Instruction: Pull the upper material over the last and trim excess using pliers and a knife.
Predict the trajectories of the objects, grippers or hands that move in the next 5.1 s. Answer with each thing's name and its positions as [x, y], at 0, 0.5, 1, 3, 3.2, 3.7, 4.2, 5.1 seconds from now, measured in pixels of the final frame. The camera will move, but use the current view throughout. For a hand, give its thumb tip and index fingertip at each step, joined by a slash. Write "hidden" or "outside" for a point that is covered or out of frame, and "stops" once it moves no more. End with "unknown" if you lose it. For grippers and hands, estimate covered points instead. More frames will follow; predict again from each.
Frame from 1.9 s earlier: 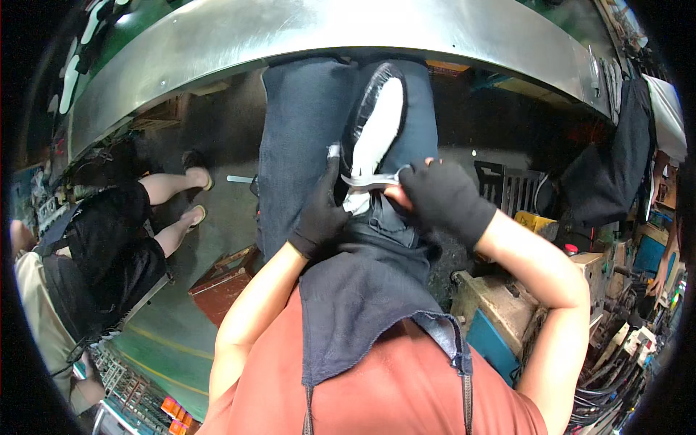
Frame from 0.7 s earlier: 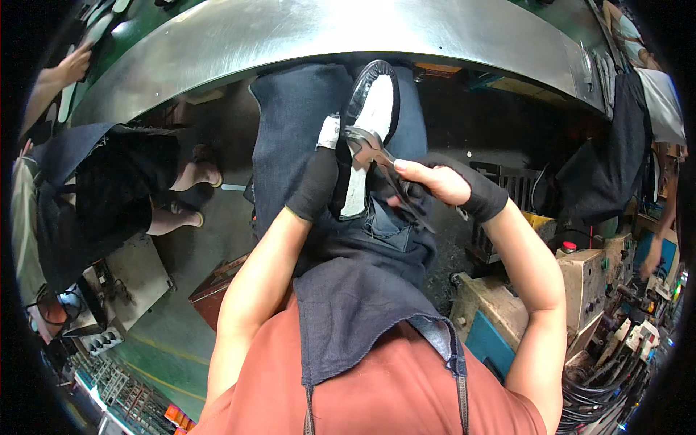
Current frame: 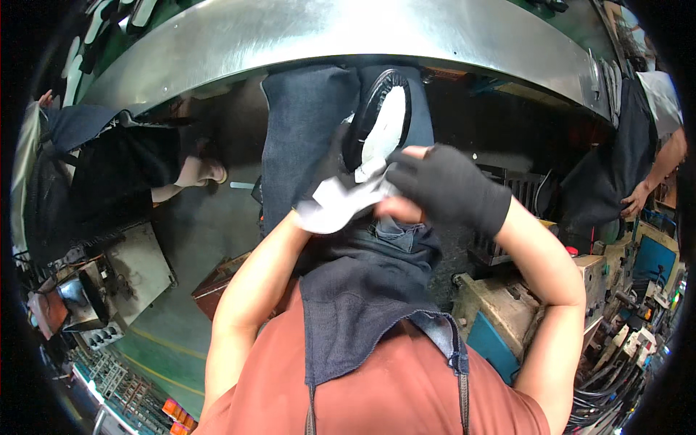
metal lasting pliers: [353, 199] [426, 159] [414, 173] [410, 171] [403, 166] [369, 191] [369, 237] hidden
black shoe on last: [378, 136] [373, 144] [382, 144] outside outside outside hidden hidden
black shoe on last: hidden hidden hidden [297, 74] [305, 189] [361, 180] [351, 200] [360, 249]
left hand: [372, 198]/[366, 147] [377, 173]/[355, 126] [380, 141]/[368, 125] [230, 69]/[218, 35] [274, 151]/[267, 114] [331, 108]/[378, 122] [310, 168]/[377, 169] [348, 219]/[374, 193]
right hand: [388, 203]/[406, 181] [435, 182]/[450, 191] [430, 213]/[437, 219] [417, 158]/[398, 170] [411, 177]/[391, 194] [386, 220]/[369, 238] [363, 258]/[351, 242] [386, 294]/[387, 276]

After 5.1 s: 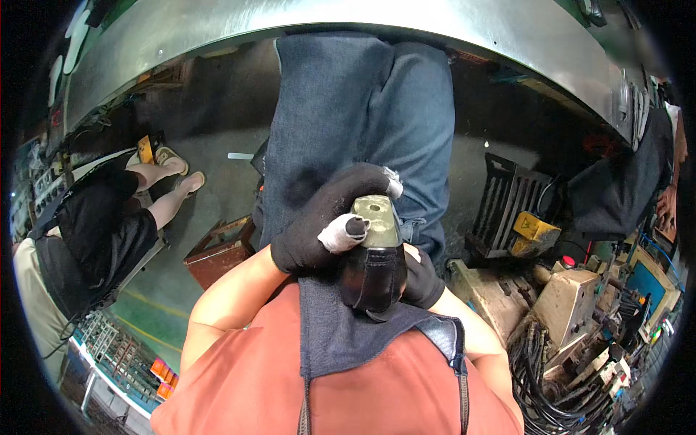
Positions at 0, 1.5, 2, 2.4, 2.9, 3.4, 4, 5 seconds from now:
metal lasting pliers: hidden [410, 152] [447, 165] [404, 188] [411, 167] [403, 181] [407, 181] [412, 190]
black shoe on last: [372, 256] [393, 135] [401, 123] [386, 146] [394, 140] [394, 142] [393, 146] [403, 140]
left hand: [363, 225]/[393, 188] [389, 173]/[366, 125] [399, 137]/[380, 86] [359, 211]/[340, 169] [385, 180]/[354, 143] [385, 207]/[351, 151] [377, 205]/[342, 148] [384, 200]/[357, 140]
right hand: [387, 287]/[391, 270] [428, 172]/[448, 170] [473, 188]/[492, 185] [414, 212]/[422, 215] [430, 208]/[435, 213] [409, 214]/[420, 225] [401, 217]/[401, 226] [429, 212]/[437, 210]

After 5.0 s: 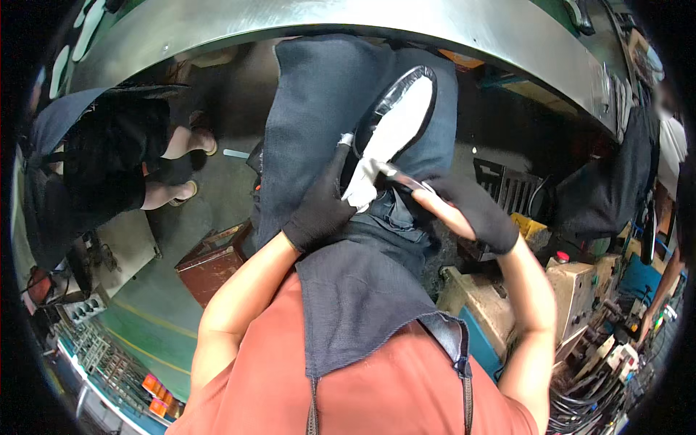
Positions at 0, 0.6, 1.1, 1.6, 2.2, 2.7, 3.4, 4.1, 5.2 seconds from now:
metal lasting pliers: [400, 177] [398, 169] [383, 159] [366, 197] [423, 151] [426, 178] [409, 133] [409, 145] [382, 156]
black shoe on last: [389, 133] [381, 114] [360, 117] [383, 118] [388, 128] [372, 121] outside stops
black shoe on last: hidden hidden hidden hidden hidden hidden outside outside [395, 139]
left hand: [374, 189]/[347, 134] [363, 155]/[345, 124] [365, 143]/[354, 113] [386, 178]/[359, 110] [383, 127]/[369, 104] [390, 152]/[359, 87] outside outside [386, 55]/[418, 91]
right hand: [418, 195]/[425, 197] [425, 178]/[441, 182] [405, 177]/[415, 176] [396, 196]/[408, 178] [447, 190]/[453, 196] [431, 199]/[407, 223] [417, 137]/[397, 159] [419, 146]/[392, 178] [399, 180]/[361, 200]

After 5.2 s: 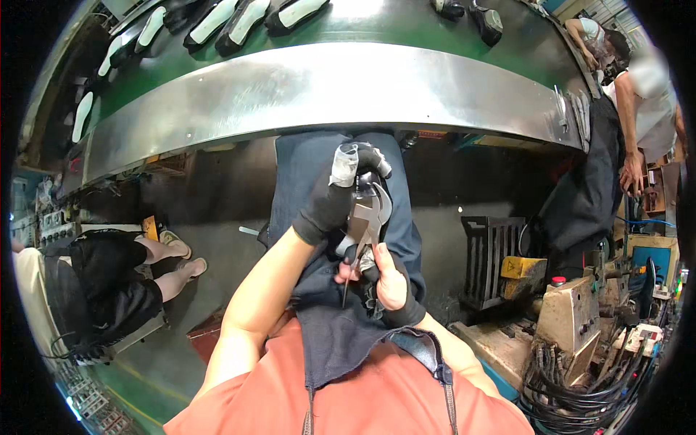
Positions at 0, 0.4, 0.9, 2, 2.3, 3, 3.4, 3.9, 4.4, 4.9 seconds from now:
metal lasting pliers: [364, 223] [372, 269] hidden hidden [377, 207] [385, 220] [386, 203] [388, 242] [367, 229] [367, 254]
black shoe on last: [363, 207] [368, 222] [358, 257] [356, 271] [357, 202] [372, 198] [360, 195] [360, 204] [362, 199] [367, 203]
left hand: [353, 151]/[381, 171] [346, 212]/[385, 206] [341, 239]/[373, 232] [324, 222]/[354, 217] [332, 187]/[355, 189] [367, 212]/[345, 181] [365, 203]/[334, 169] [349, 235]/[345, 224] [366, 253]/[337, 219] [352, 263]/[343, 234]
right hand: [380, 240]/[353, 258] [365, 288]/[352, 271] [371, 326]/[364, 306] [369, 333]/[375, 313] [385, 223]/[373, 244] [403, 228]/[411, 228] [407, 217]/[423, 208] [400, 255]/[403, 262] [383, 249]/[393, 247] [385, 260]/[391, 258]

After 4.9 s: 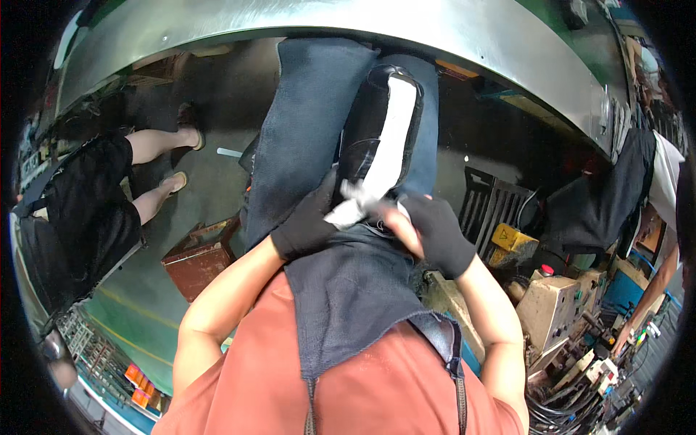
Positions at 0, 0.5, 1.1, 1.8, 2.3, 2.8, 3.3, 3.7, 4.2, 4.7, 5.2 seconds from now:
metal lasting pliers: [369, 203] [339, 260] [383, 178] [385, 183] [394, 174] [387, 161] [398, 140] [361, 158] [442, 138] [404, 159] [399, 136]
black shoe on last: [381, 139] [376, 139] [381, 139] [393, 134] [387, 116] [359, 118] [378, 117] [379, 121] [361, 121] outside outside
left hand: [348, 210]/[341, 169] [364, 202]/[340, 156] [361, 207]/[333, 157] [368, 193]/[342, 141] [359, 150]/[337, 111] [344, 118]/[358, 111] [360, 107]/[359, 97] [382, 166]/[367, 108] [375, 158]/[350, 106] outside outside
right hand: [390, 217]/[397, 213] [367, 254]/[389, 237] [393, 204]/[398, 211] [407, 204]/[416, 201] [411, 193]/[427, 194] [406, 180]/[414, 180] [412, 167]/[419, 165] [394, 180]/[405, 160] [453, 155]/[426, 191] [413, 169]/[376, 187] [411, 135]/[388, 139]

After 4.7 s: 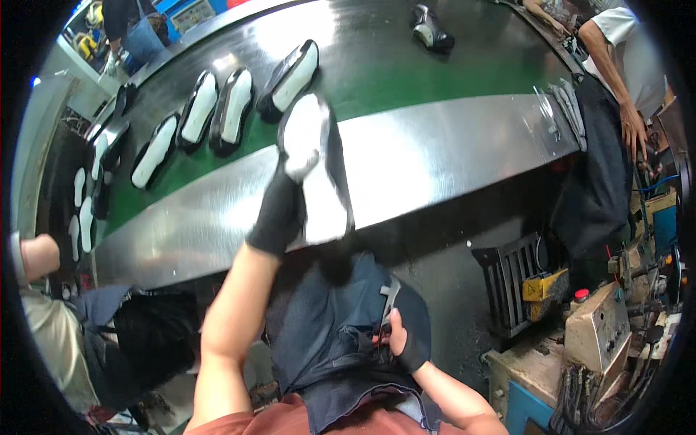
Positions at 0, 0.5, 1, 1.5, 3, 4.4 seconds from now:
metal lasting pliers: [388, 304] [380, 285] [383, 290] [373, 335] hidden [353, 312]
black shoe on last: [315, 169] [406, 48] [406, 48] [406, 48] hidden hidden
black shoe on last: [289, 80] [296, 63] [291, 125] [304, 373] [303, 417] [338, 320]
left hand: [312, 162]/[324, 156] [295, 88]/[275, 68] [261, 174]/[259, 150] [288, 340]/[287, 309] [317, 407]/[327, 372] [342, 337]/[319, 308]
right hand: [396, 311]/[375, 333] [387, 282]/[375, 288] [390, 284]/[372, 306] [384, 350]/[369, 364] [387, 426]/[381, 409] [365, 322]/[388, 311]

